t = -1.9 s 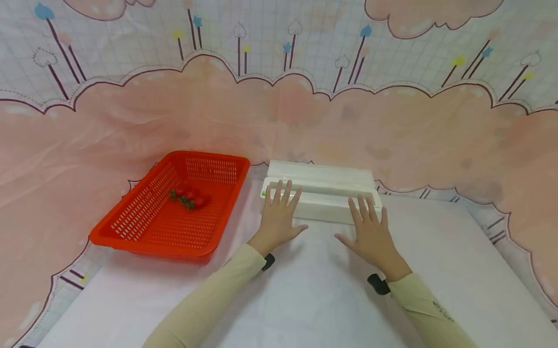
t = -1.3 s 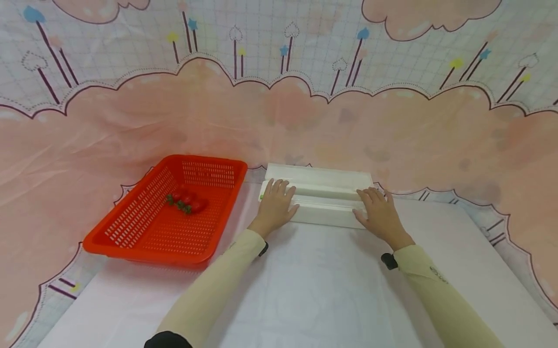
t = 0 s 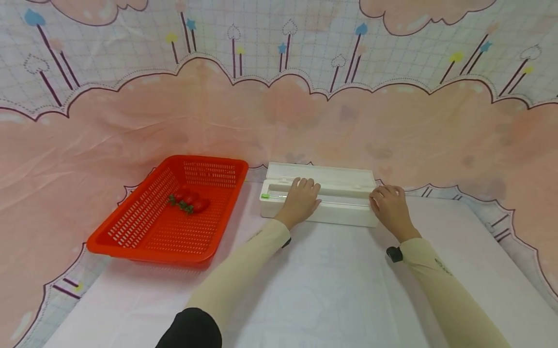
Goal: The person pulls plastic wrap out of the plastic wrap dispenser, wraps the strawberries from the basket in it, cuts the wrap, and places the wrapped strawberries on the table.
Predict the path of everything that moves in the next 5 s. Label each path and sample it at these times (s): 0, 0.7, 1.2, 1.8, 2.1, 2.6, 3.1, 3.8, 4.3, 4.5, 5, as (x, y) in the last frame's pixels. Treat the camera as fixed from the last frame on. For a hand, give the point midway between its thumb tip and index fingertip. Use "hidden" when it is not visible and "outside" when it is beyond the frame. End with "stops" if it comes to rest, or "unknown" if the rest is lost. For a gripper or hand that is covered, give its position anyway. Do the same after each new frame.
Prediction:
clear plastic wrap: (326, 200) (338, 200) (325, 199) (323, 197) (323, 195) (324, 194) (324, 193) (324, 189) (325, 185) (325, 183) (326, 178)
left hand: (312, 194) (327, 193) (290, 190) (275, 188) (276, 186) (276, 183) (275, 178) (275, 168) (273, 160) (273, 157) (272, 148)
right hand: (366, 198) (367, 196) (368, 196) (366, 197) (366, 194) (363, 193) (365, 187) (368, 179) (371, 171) (372, 168) (375, 159)

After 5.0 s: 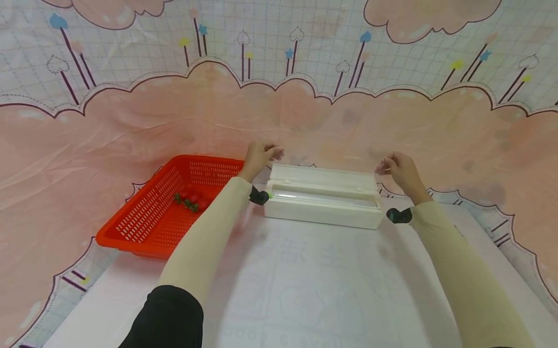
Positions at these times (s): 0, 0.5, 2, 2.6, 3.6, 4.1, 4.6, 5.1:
clear plastic wrap: (329, 179) (330, 175) (333, 171) (331, 213) (321, 243) stops
left hand: (277, 149) (277, 141) (280, 137) (273, 229) (264, 274) (261, 276) (260, 277) (264, 259)
right hand: (377, 161) (380, 153) (396, 145) (391, 220) (364, 279) (367, 289) (374, 294) (359, 283)

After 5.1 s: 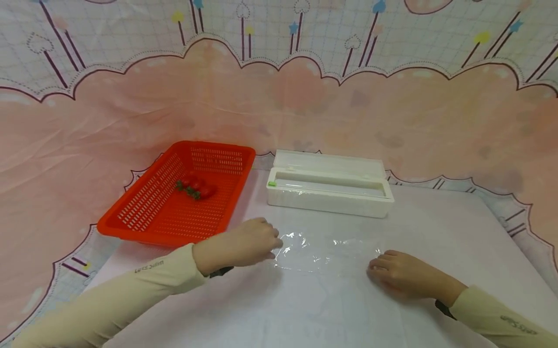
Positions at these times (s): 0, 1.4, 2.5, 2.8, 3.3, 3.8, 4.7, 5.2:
red strawberry with green leaves: (207, 191) (207, 191) (211, 192) (212, 192) (214, 193) (215, 193) (213, 175) (221, 165)
left hand: (267, 251) (203, 176) (206, 187) (205, 188) (210, 194) (210, 193) (208, 176) (217, 163)

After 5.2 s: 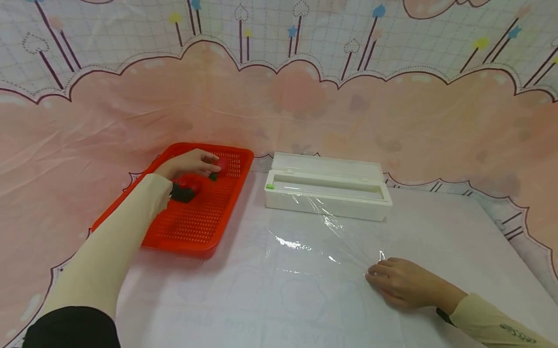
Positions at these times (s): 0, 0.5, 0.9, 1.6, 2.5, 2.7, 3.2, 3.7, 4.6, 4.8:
red strawberry with green leaves: (219, 168) (245, 169) (266, 178) (315, 219) (325, 250) (325, 253) (323, 258) (324, 256) stops
left hand: (214, 165) (237, 169) (259, 178) (308, 219) (318, 247) (318, 250) (318, 253) (318, 252) (312, 244) (305, 240)

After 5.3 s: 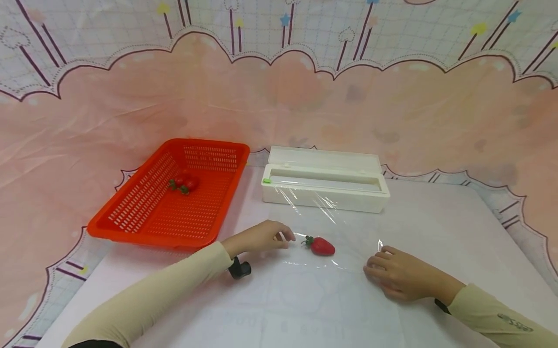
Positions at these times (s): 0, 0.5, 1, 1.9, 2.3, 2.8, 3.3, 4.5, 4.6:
clear plastic wrap: (324, 232) (323, 231) (323, 230) (323, 225) (322, 225) (323, 225) (323, 224) (324, 219) (324, 219)
left hand: (286, 244) (264, 253) (259, 252) (258, 236) (259, 237) (257, 238) (300, 241) (308, 238) (308, 238)
right hand: (363, 278) (362, 274) (364, 269) (369, 248) (366, 248) (369, 248) (346, 249) (318, 244) (318, 244)

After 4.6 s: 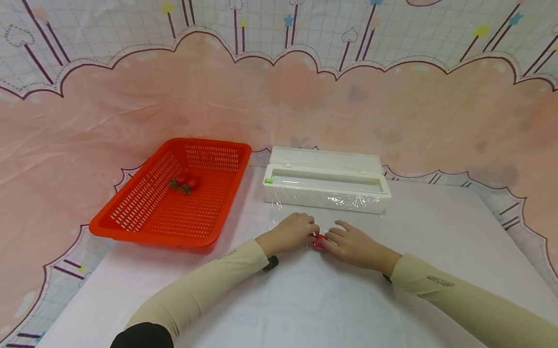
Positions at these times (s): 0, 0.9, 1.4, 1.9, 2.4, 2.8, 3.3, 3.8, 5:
red strawberry with green leaves: (320, 242) (324, 238) (324, 236) (324, 234) (325, 231) (328, 229) (327, 228) (327, 228) (326, 223)
clear plastic wrap: (326, 219) (326, 217) (326, 215) (326, 214) (326, 211) (326, 207) stops
left hand: (310, 238) (308, 234) (310, 236) (311, 234) (318, 230) (318, 225) (318, 225) (318, 226) (316, 219)
right hand: (320, 243) (321, 238) (321, 238) (323, 238) (325, 234) (324, 231) (323, 226) (329, 231) (326, 225)

